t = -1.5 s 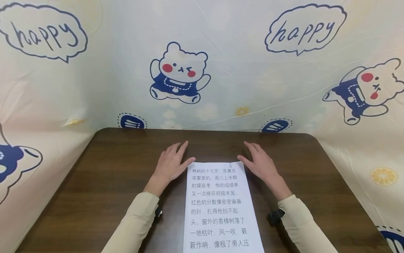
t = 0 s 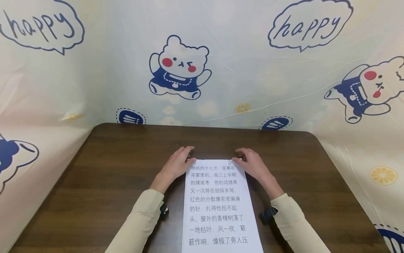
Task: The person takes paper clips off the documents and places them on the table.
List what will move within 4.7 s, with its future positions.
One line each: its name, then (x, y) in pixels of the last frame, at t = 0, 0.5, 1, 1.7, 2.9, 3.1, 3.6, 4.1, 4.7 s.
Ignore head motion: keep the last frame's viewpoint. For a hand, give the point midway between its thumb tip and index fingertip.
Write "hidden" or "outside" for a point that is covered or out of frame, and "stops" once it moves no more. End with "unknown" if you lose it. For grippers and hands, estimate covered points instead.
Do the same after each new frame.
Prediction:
green paper clip: (230, 162) (230, 162) (230, 162) (230, 162) (230, 162) (230, 162) (230, 162) (230, 162) (241, 153)
right hand: (229, 155) (229, 159) (230, 159) (233, 156) (238, 150) (240, 151) (238, 150) (234, 150) (231, 156)

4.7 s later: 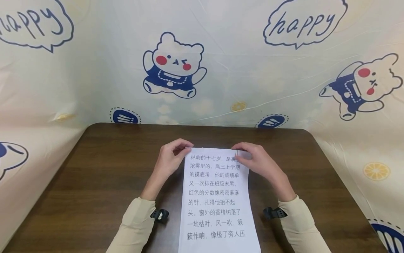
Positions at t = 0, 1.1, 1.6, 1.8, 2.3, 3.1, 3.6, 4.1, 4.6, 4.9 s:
green paper clip: (237, 153) (234, 150) (234, 148) (235, 148) (236, 148) (237, 145) (241, 141) (254, 139) (260, 142) (263, 147)
right hand: (227, 155) (226, 153) (226, 150) (226, 150) (228, 149) (230, 146) (236, 141) (247, 138) (255, 143) (258, 147)

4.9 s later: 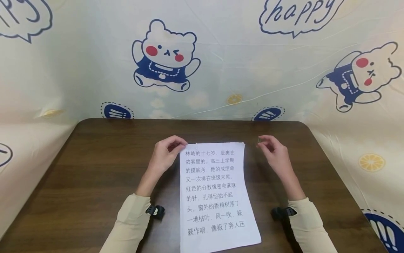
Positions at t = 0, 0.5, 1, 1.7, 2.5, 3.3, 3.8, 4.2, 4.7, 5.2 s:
green paper clip: (259, 141) (263, 149) (263, 155) (264, 157) hidden (262, 159) stops
right hand: (254, 141) (258, 150) (259, 155) (260, 157) (240, 139) (204, 142) (189, 148) (189, 148) (190, 147) (191, 145)

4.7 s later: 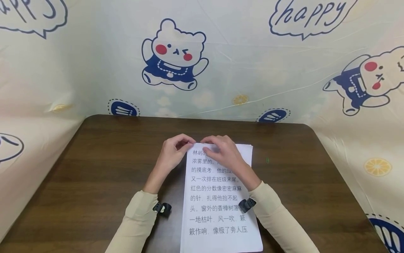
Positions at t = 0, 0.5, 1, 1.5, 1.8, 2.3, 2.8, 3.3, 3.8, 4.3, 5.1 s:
white paper clip: (204, 145) (205, 144) (205, 144) (206, 144) (207, 144) (206, 142) (214, 136) (225, 134) (236, 134) (246, 135) (263, 143)
right hand: (196, 146) (197, 144) (197, 144) (198, 144) (199, 144) (199, 142) (207, 136) (219, 132) (231, 131) (241, 132) (257, 141)

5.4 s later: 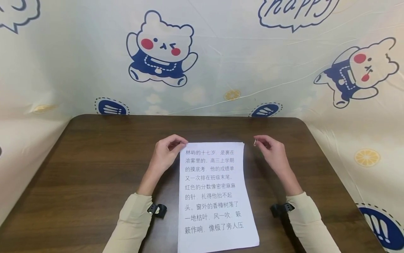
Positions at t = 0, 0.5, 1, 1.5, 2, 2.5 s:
white paper clip: (255, 143) (255, 152) (254, 155) (255, 154) hidden hidden
right hand: (250, 141) (250, 149) (249, 151) (252, 142) (238, 141) (237, 143)

